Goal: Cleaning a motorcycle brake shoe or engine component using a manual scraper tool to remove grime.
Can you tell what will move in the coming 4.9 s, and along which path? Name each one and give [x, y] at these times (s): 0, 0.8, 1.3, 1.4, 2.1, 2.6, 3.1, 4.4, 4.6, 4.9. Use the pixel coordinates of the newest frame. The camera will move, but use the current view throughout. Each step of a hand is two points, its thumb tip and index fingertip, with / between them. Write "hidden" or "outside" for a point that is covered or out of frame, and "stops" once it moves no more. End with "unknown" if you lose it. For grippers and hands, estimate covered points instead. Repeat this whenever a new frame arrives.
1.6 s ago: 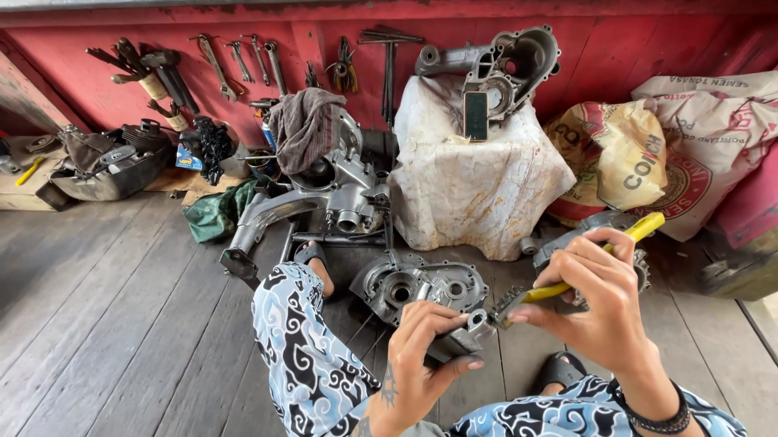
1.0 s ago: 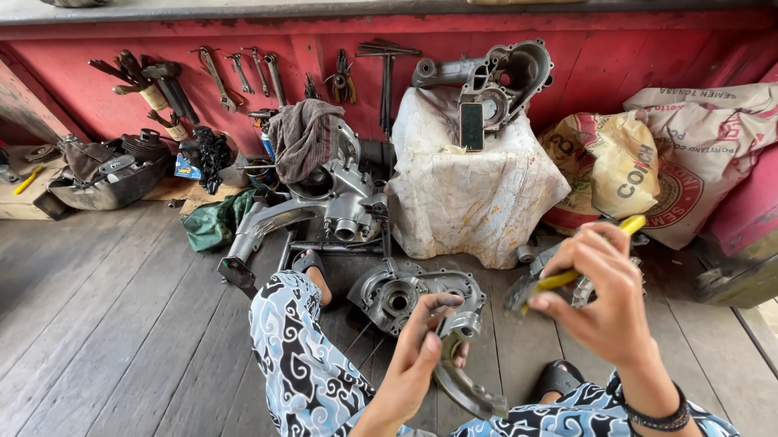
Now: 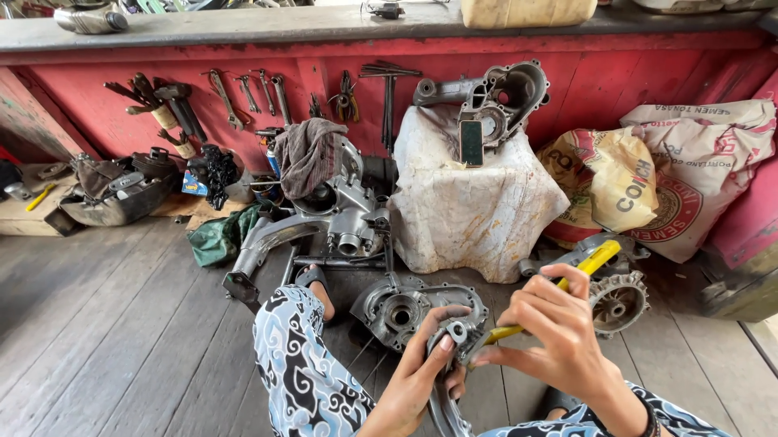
curved metal brake shoe: [440, 395] [455, 409] [441, 403] [438, 406] [435, 404] [433, 402] [439, 401] [432, 394] stops
yellow-handled wire brush: [545, 301] [541, 290] [540, 302] [551, 293] [549, 295] [538, 295] [528, 305] [537, 290] stops
left hand: [453, 339]/[467, 310] [474, 363]/[479, 318] [460, 341]/[466, 307] [461, 343]/[467, 305] [459, 339]/[465, 303] [454, 339]/[460, 304] [455, 338]/[464, 308] [449, 339]/[464, 326] [446, 336]/[461, 326] [451, 340]/[463, 328]
right hand: [472, 357]/[508, 332] [473, 338]/[510, 321] [479, 370]/[513, 341] [488, 355]/[521, 323] [485, 359]/[520, 332] [475, 359]/[511, 331] [468, 370]/[503, 346] [476, 339]/[506, 314] [471, 347]/[498, 319] [478, 343]/[505, 317]

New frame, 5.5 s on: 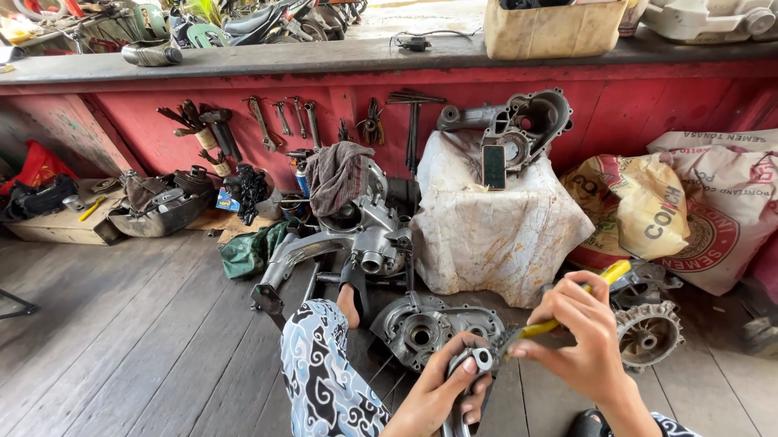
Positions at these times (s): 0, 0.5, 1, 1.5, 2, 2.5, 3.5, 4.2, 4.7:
yellow-handled wire brush: [563, 310] [556, 312] [551, 317] [549, 324] [559, 324] [553, 334] [564, 325] [573, 318] [570, 319]
left hand: [475, 361]/[487, 349] [468, 350]/[480, 343] [468, 354]/[479, 347] [473, 360]/[483, 346] [459, 346]/[479, 330] [462, 350]/[482, 329] [452, 347]/[482, 328] stops
right hand: [504, 353]/[534, 333] [497, 362]/[523, 339] [490, 369]/[519, 344] [487, 382]/[522, 356] [494, 366]/[514, 355] [484, 372]/[502, 362] [495, 360]/[514, 351] [504, 356]/[525, 344] [500, 356]/[520, 345]

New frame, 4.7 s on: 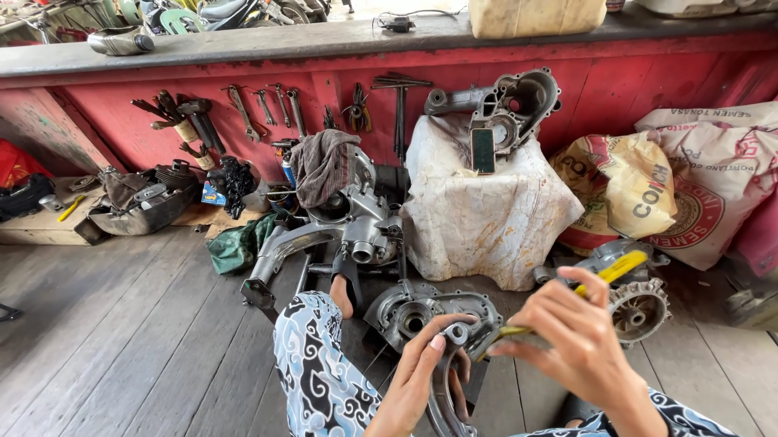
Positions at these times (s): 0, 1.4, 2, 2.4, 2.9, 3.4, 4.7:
curved metal brake shoe: [441, 388] [460, 376] [462, 337] [454, 328] [447, 329] [446, 355] [427, 350]
yellow-handled wire brush: [559, 301] [556, 300] [534, 307] [491, 344] [530, 300] [530, 296] [554, 290]
left hand: [439, 334]/[473, 318] [445, 341]/[460, 300] [467, 355]/[447, 296] [463, 364]/[438, 303] [461, 370]/[440, 315] [425, 359]/[398, 293] [482, 414]/[417, 277]
right hand: [490, 341]/[510, 329] [483, 334]/[508, 323] [481, 336]/[510, 319] [474, 344]/[488, 353] [491, 293]/[512, 300] [495, 320]/[492, 302] [519, 331]/[538, 270]

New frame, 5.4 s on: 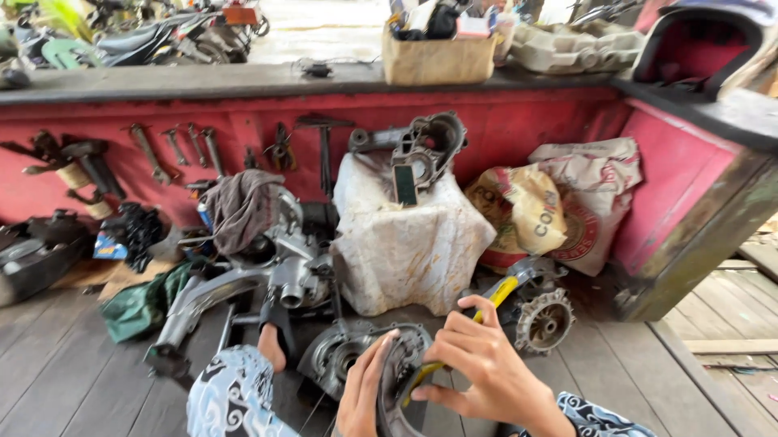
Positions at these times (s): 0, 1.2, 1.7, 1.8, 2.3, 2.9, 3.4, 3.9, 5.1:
curved metal brake shoe: [389, 401] [389, 392] [391, 388] [393, 402] [383, 409] [369, 415] [370, 413] [374, 419] [370, 413]
yellow-handled wire brush: [459, 340] [462, 339] [474, 320] [476, 323] [474, 322] [464, 313] [465, 317] [467, 318] [461, 324]
left hand: [404, 384]/[398, 343] [409, 389]/[391, 337] [401, 384]/[391, 330] [410, 388]/[388, 332] outside/[388, 338] outside/[396, 345] outside/[393, 344] outside/[400, 347] outside/[393, 344]
right hand: [412, 389]/[430, 366] [409, 381]/[436, 355] [420, 359]/[450, 338] [422, 358]/[451, 340] [443, 357]/[459, 333] [449, 350]/[457, 328] [444, 358]/[456, 334] [448, 360]/[461, 335] [442, 372]/[457, 345]

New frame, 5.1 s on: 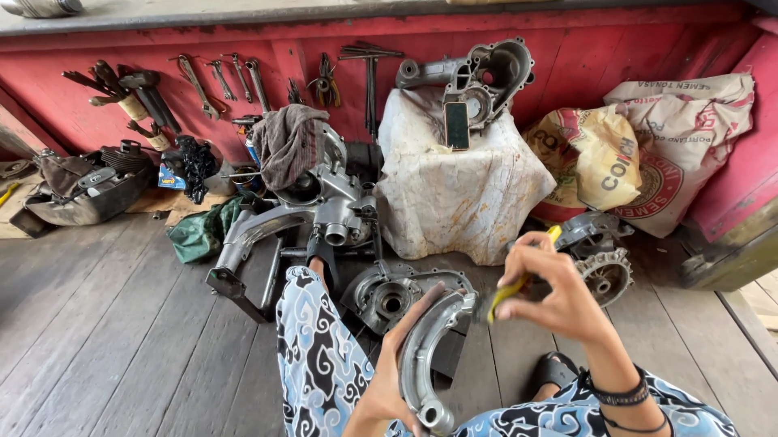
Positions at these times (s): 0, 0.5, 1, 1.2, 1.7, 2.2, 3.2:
curved metal brake shoe: [417, 356] [422, 344] [432, 313] [433, 312] [427, 311] [430, 311] [437, 367]
yellow-handled wire brush: [518, 274] [529, 262] [488, 304] [485, 301] [470, 299] [473, 300] [488, 346]
left hand: [422, 430]/[442, 289] [430, 422]/[432, 274] [410, 348]/[426, 276] [403, 345]/[427, 276] [403, 334]/[431, 282] [406, 340]/[434, 283] [414, 411]/[443, 317]
right hand: [492, 322]/[511, 296] [498, 292]/[514, 269] [455, 343]/[465, 323] [448, 339]/[461, 315] [439, 338]/[448, 309] [441, 339]/[452, 312] [451, 402]/[471, 367]

